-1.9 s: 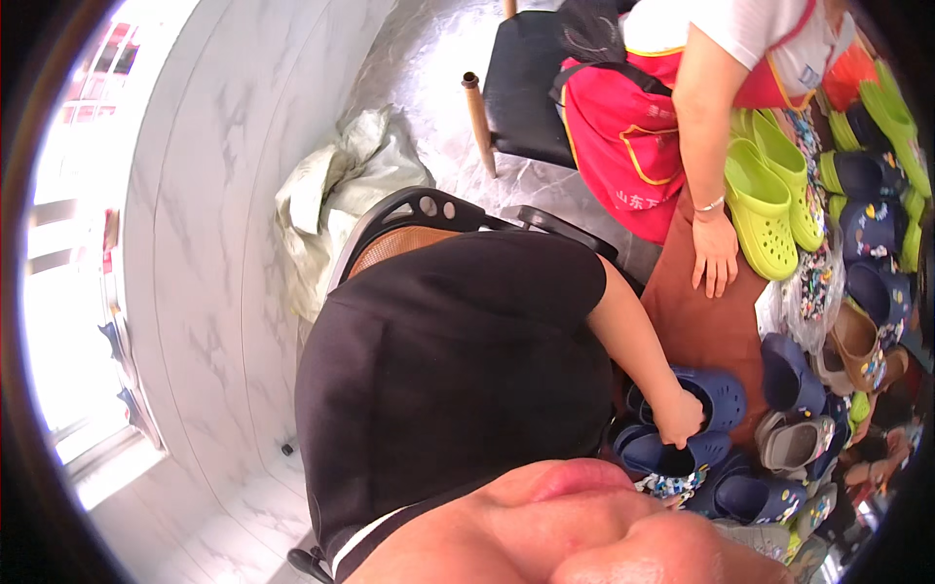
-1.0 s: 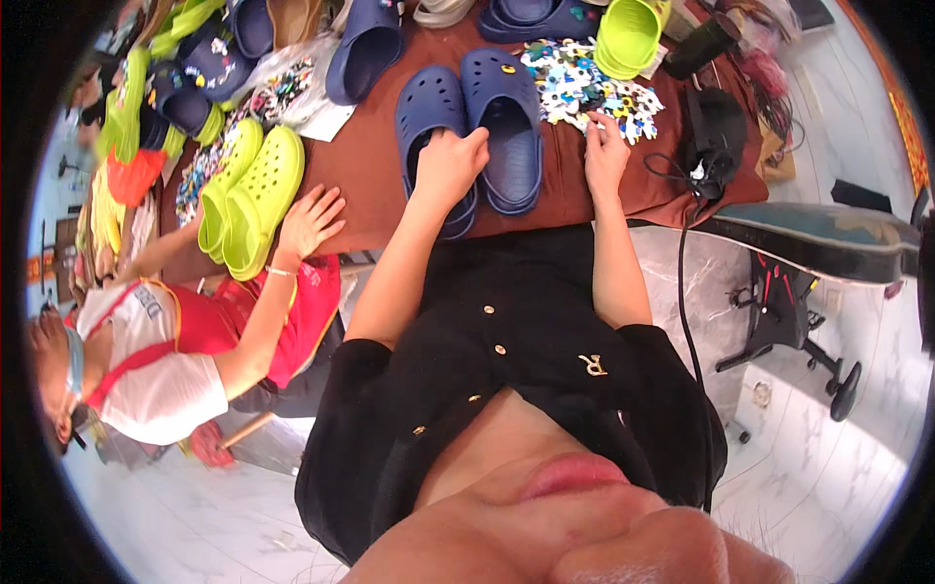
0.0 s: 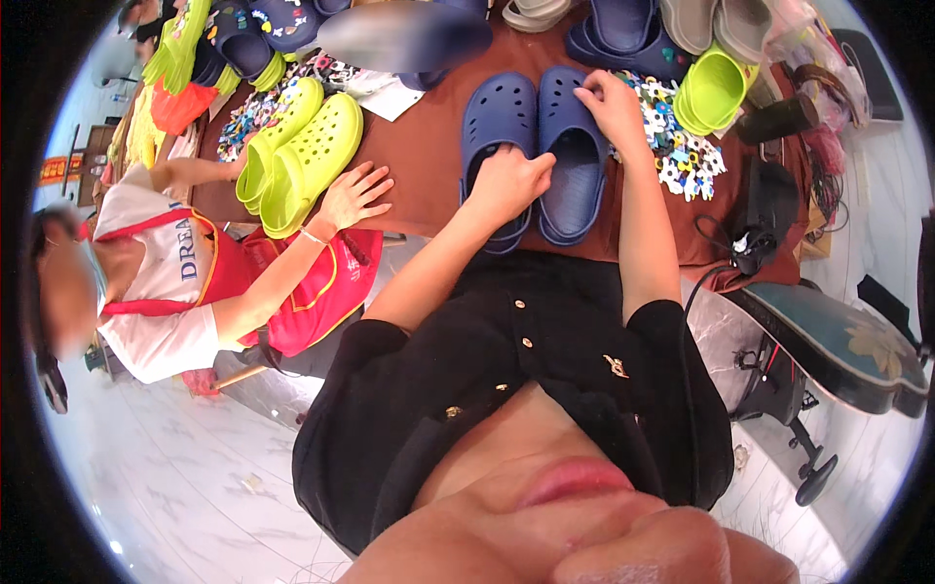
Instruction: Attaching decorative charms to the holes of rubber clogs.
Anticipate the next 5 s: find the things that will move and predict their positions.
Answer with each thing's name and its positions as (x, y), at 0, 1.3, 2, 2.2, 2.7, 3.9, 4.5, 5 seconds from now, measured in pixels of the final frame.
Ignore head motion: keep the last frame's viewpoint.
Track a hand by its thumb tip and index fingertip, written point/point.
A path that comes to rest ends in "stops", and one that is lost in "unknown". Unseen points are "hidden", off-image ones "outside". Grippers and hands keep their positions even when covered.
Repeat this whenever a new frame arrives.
navy rubber clog, left foot: (497, 143) (499, 141) (490, 164) stops
left hand: (547, 171)/(547, 165) (553, 161)/(551, 152) (159, 351)/(164, 334) (167, 307)/(166, 317) (220, 278)/(184, 324) unknown
right hand: (584, 90)/(592, 86) (652, 112)/(655, 109) (657, 106)/(661, 104) (652, 105)/(654, 102) (654, 112)/(656, 110) (647, 131)/(648, 128) (647, 131)/(649, 129) (652, 122)/(653, 121)

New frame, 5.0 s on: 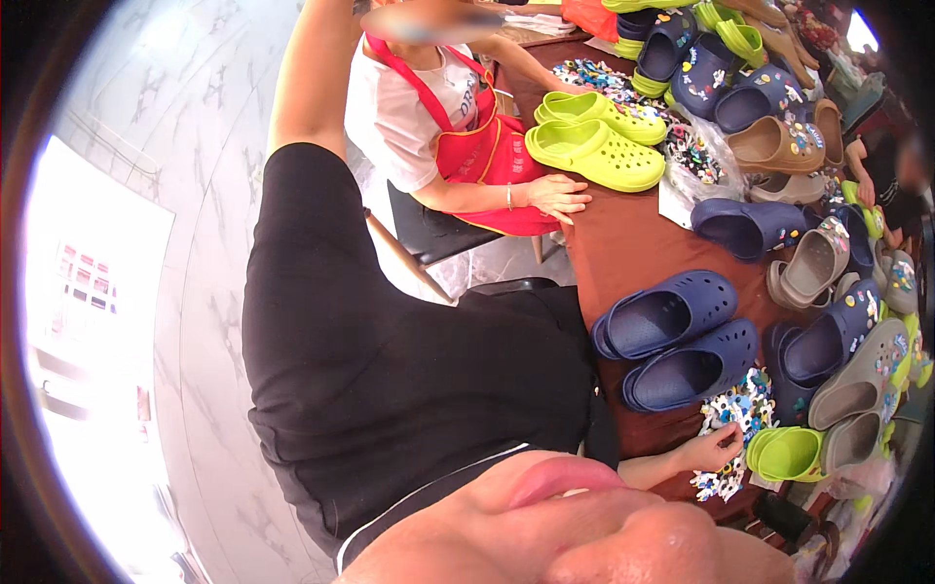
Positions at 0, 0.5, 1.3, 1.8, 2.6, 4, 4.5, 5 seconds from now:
left hand: outside (627, 127)/(648, 123) (592, 208)/(616, 207) (606, 206)/(626, 204) (663, 373)/(691, 366) (664, 356)/(677, 354) (668, 352)/(670, 347) (667, 356)/(668, 350)
right hand: (740, 426)/(740, 427) (731, 425)/(736, 427) (731, 437)/(739, 439) (733, 446)/(741, 449) (736, 459)/(745, 458) (742, 342)/(750, 339) (737, 340)/(751, 335) (741, 345)/(745, 341)

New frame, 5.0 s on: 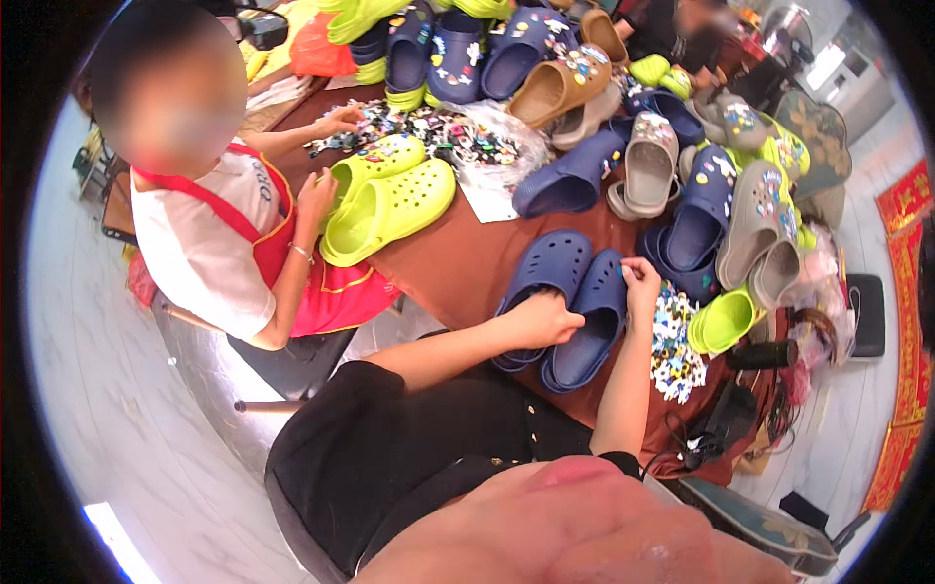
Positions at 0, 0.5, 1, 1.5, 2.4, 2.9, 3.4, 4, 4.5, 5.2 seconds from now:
blue flower charm: hidden hidden hidden hidden (653, 284) (629, 278) stops
right hand: (622, 270)/(624, 264) (622, 277)/(626, 269) (639, 288)/(648, 279) (684, 368)/(689, 367) (648, 290)/(652, 282) (630, 289)/(634, 285) (631, 297)/(627, 291) (651, 315)/(651, 303) (674, 388)/(678, 383) (683, 392)/(688, 385)

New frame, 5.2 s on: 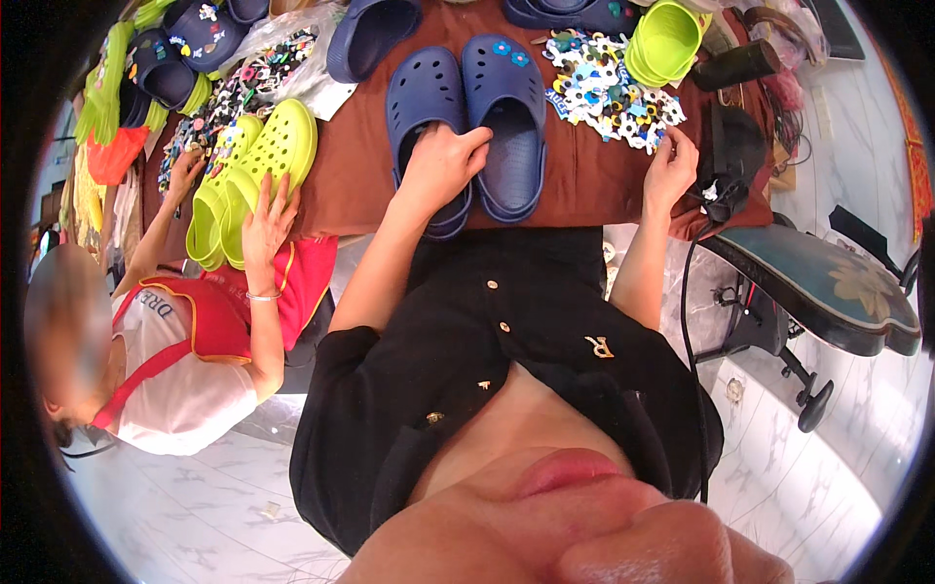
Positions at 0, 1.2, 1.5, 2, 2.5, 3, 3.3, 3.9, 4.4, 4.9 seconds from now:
blue flower charm: hidden hidden (574, 35) (511, 19) (414, 69) stops
right hand: (667, 140)/(668, 131) (586, 41)/(582, 34) (583, 46)/(585, 35) (526, 20)/(528, 13) (426, 61)/(424, 52) (427, 63)/(420, 43) (427, 48)/(431, 36) (635, 57)/(636, 53) (624, 42)/(625, 34) (598, 110)/(597, 92)

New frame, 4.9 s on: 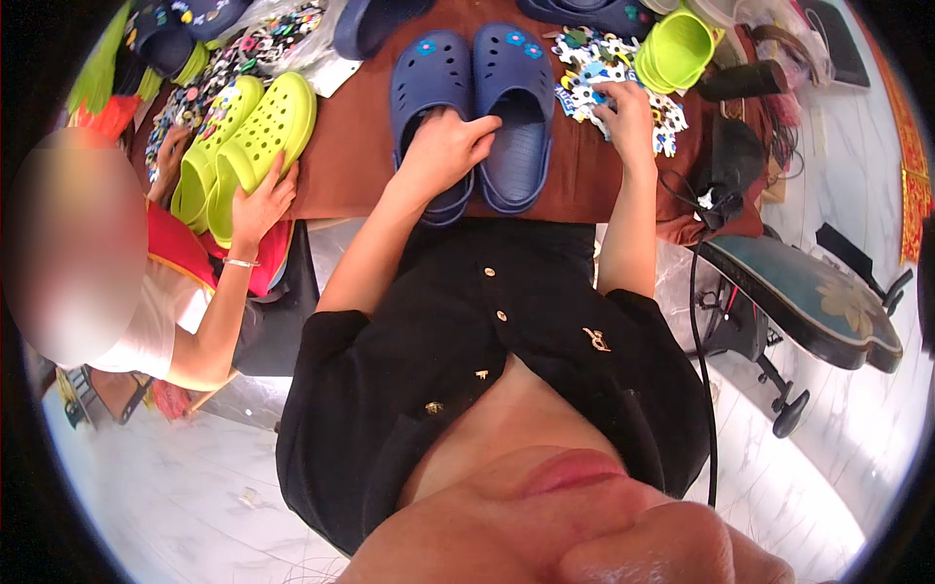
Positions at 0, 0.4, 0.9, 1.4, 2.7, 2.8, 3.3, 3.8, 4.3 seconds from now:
blue flower charm: hidden (608, 92) (432, 41) (417, 56) (409, 59) stops
left hand: (488, 142)/(495, 126) (495, 141)/(501, 125) (497, 134)/(505, 119) (493, 135)/(502, 118) (485, 134)/(494, 119) (484, 133)/(492, 117) (486, 146)/(504, 115) (481, 113)/(500, 81) (493, 105)/(497, 74)
right hand: (600, 109)/(601, 92) (607, 106)/(614, 94) (436, 44)/(430, 36) (422, 59)/(414, 41) (576, 140)/(576, 144) (562, 135)/(563, 137) (584, 137)/(587, 129) (648, 135)/(652, 129) (675, 137)/(680, 132)

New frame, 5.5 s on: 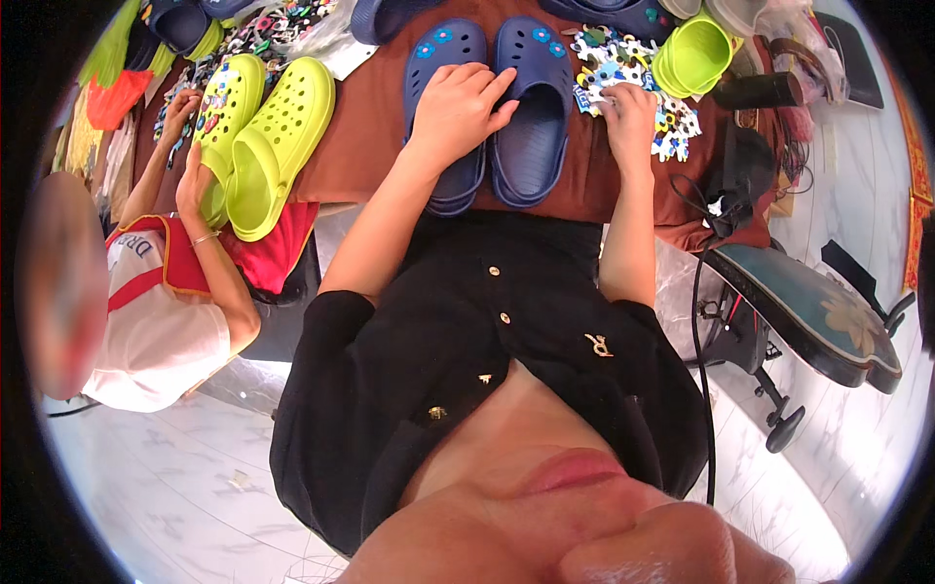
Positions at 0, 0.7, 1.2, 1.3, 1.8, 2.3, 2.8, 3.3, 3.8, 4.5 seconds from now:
dark green charm: hidden hidden hidden hidden (639, 109) (633, 83) (626, 59) (641, 98) hidden hidden
right hand: (605, 104)/(607, 94) (613, 98)/(615, 90) (638, 96)/(641, 82) (630, 98)/(632, 85) (637, 114)/(641, 103) (625, 52)/(612, 37) (630, 67)/(626, 51) (640, 110)/(648, 94) (596, 87)/(591, 71) (634, 96)/(637, 94)

